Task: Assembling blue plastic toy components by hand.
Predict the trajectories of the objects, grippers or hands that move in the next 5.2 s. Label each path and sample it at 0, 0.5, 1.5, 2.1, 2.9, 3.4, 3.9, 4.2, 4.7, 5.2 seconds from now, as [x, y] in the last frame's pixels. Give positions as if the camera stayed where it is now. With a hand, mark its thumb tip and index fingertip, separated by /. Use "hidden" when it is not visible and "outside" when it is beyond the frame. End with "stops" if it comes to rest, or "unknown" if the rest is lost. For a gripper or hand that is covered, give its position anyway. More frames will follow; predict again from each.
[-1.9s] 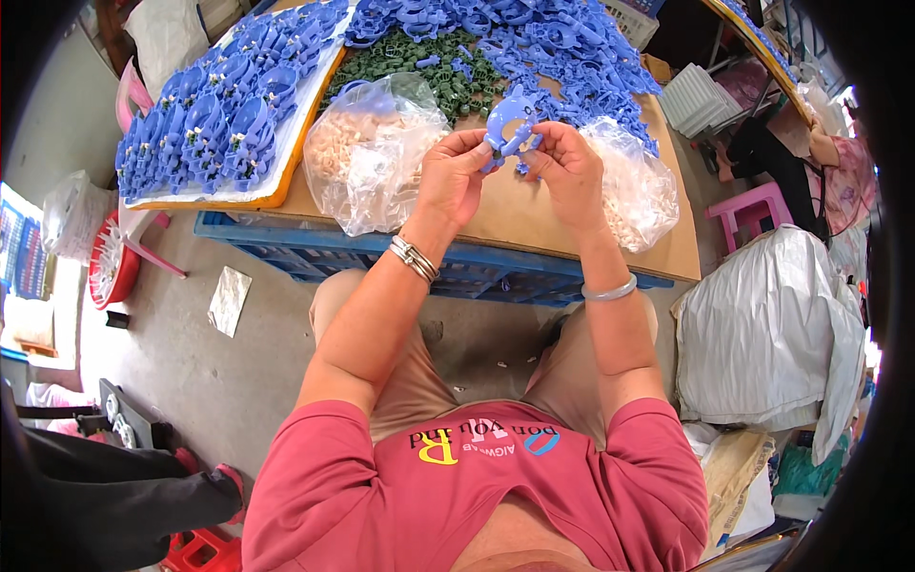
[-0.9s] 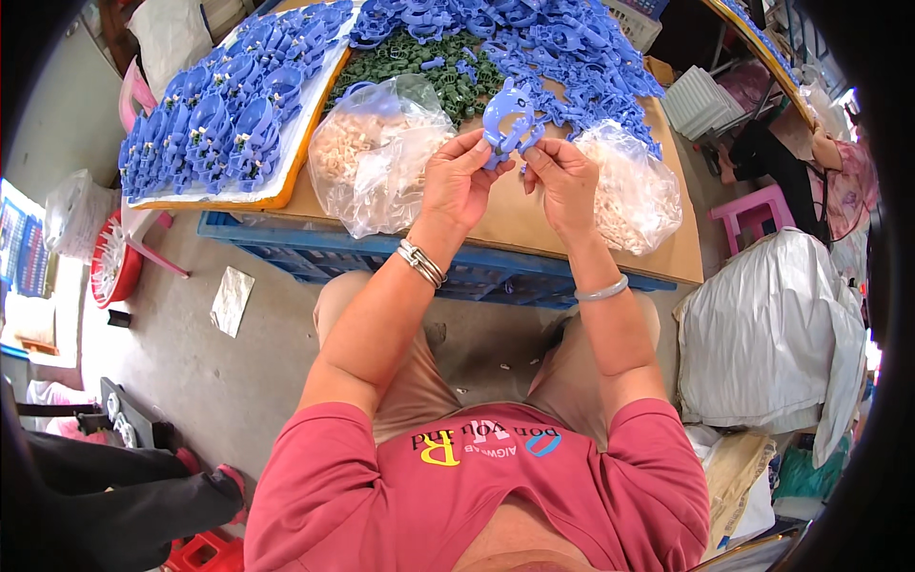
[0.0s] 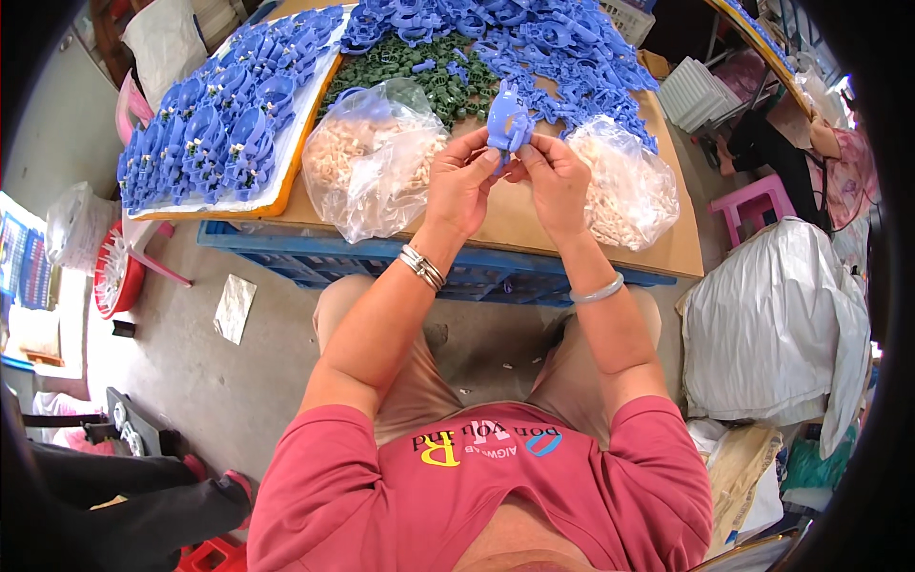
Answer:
assembled blue plastic toy with cover: [509, 124] [499, 124] [506, 138] [498, 118] [508, 134] [496, 128] [439, 80] [273, 16] hidden hidden
left hand: [491, 147]/[496, 130] [478, 146]/[485, 130] [481, 150]/[499, 145] [480, 148]/[475, 125] [491, 167]/[495, 144] [479, 164]/[480, 136] [423, 128]/[419, 107] [272, 46]/[261, 34] [214, 42]/[215, 43] [220, 53]/[218, 55]
right hand: [525, 146]/[516, 142] [525, 146]/[518, 143] [527, 144]/[516, 136] [540, 143]/[521, 128] [546, 150]/[497, 143] [546, 149]/[496, 140] [568, 148]/[523, 134] [560, 161]/[523, 144] [545, 198]/[523, 171] [551, 199]/[527, 174]

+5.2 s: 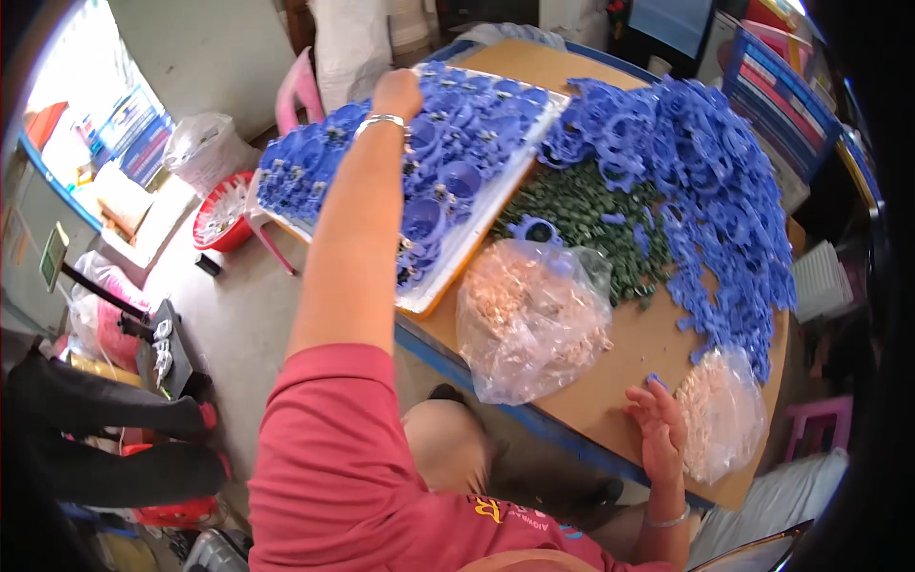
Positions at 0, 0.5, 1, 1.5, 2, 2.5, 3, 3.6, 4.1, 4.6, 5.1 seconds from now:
blue plastic ring-shaped toy frame: hidden hidden hidden hidden hidden [623, 179] [650, 358] [632, 345] [626, 337] [617, 319] [593, 294]
left hand: [400, 87]/[397, 87] [588, 161]/[589, 133] [625, 392]/[629, 379] [628, 370]/[631, 360] [609, 357]/[611, 356] [603, 344]/[608, 342] [606, 329]/[632, 343] [606, 334]/[630, 350] [598, 326]/[625, 336] [587, 312]/[610, 319] [563, 296]/[587, 296]
right hand: [659, 419]/[652, 380] [627, 418]/[625, 389] [671, 379]/[672, 363] [648, 302]/[651, 285] [607, 190]/[614, 162] [623, 195]/[637, 183] [660, 391]/[676, 382] [699, 397]/[700, 375] [650, 384]/[645, 365] [654, 380]/[649, 364] [656, 373]/[651, 362]

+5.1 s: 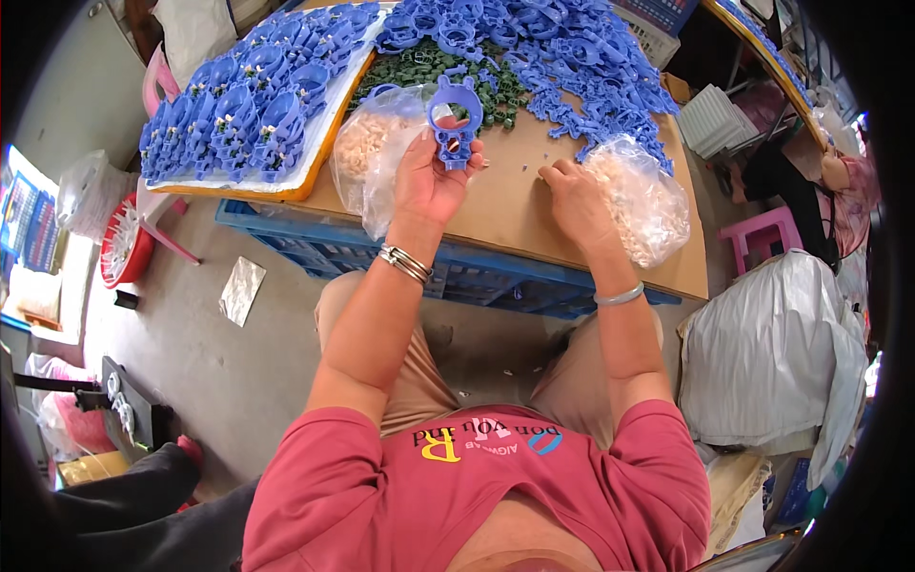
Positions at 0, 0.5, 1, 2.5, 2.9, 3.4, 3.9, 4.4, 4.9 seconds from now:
blue plastic ring-shaped toy frame: [455, 120] [438, 113] [469, 122] [510, 144] [511, 141] [515, 145] [522, 150] [528, 154] [517, 144]
small dark green plastic piece: hidden [508, 124] [529, 141] [515, 169] [519, 167] [519, 165] [517, 173] hidden hidden
left hand: [428, 129]/[450, 124] [414, 125]/[435, 117] [444, 133]/[463, 125] [489, 153]/[503, 143] [497, 155]/[507, 139] [495, 160]/[504, 141] [499, 157]/[514, 147] [506, 158]/[521, 153] [493, 150]/[508, 142]
right hand: [554, 186]/[545, 178] [524, 126]/[515, 119] [536, 146]/[535, 140] [536, 172]/[532, 163] [532, 165]/[528, 165] [528, 171]/[530, 176] [537, 175]/[536, 170] [537, 178]/[540, 171] [523, 182]/[524, 168]

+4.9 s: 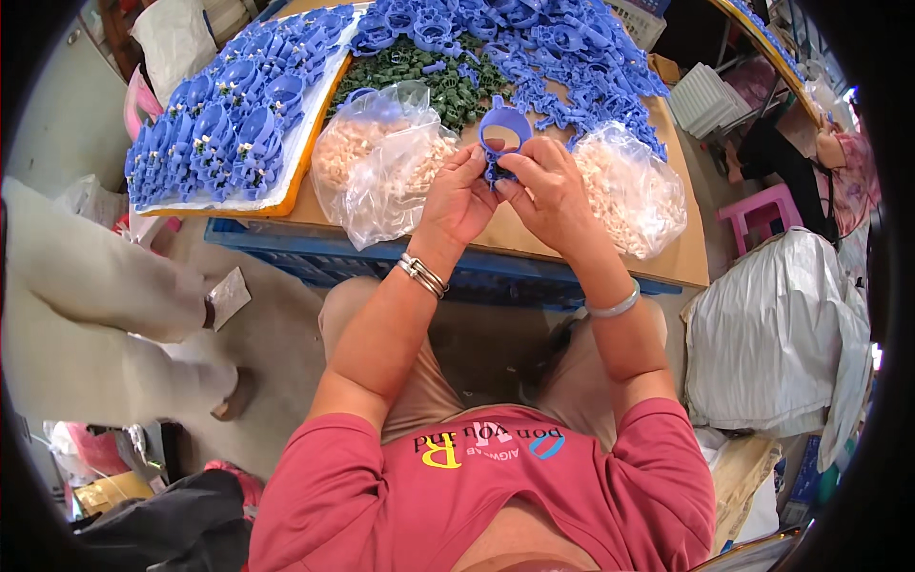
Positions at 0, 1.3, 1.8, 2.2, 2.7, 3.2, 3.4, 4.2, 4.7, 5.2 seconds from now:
blue plastic ring-shaped toy frame: [502, 140] [518, 150] [524, 149] [517, 143] [546, 164] [552, 169] [554, 168] [552, 164] [554, 164] [547, 158]
small dark green plastic piece: hidden [514, 172] [519, 172] [513, 167] [539, 193] hidden hidden hidden hidden hidden
left hand: [478, 148]/[493, 139] [493, 155]/[510, 142] [496, 156]/[515, 146] [492, 154]/[511, 139] [520, 175]/[537, 158] [524, 177]/[544, 159] [523, 180]/[543, 159] [520, 172]/[538, 158] [522, 173]/[542, 162] [520, 172]/[535, 155]
right hand: [511, 180]/[510, 166] [416, 175]/[411, 174] [393, 145]/[393, 141] [550, 141]/[536, 130] [558, 183]/[556, 177] [556, 189]/[557, 182] [553, 190]/[554, 180] stops

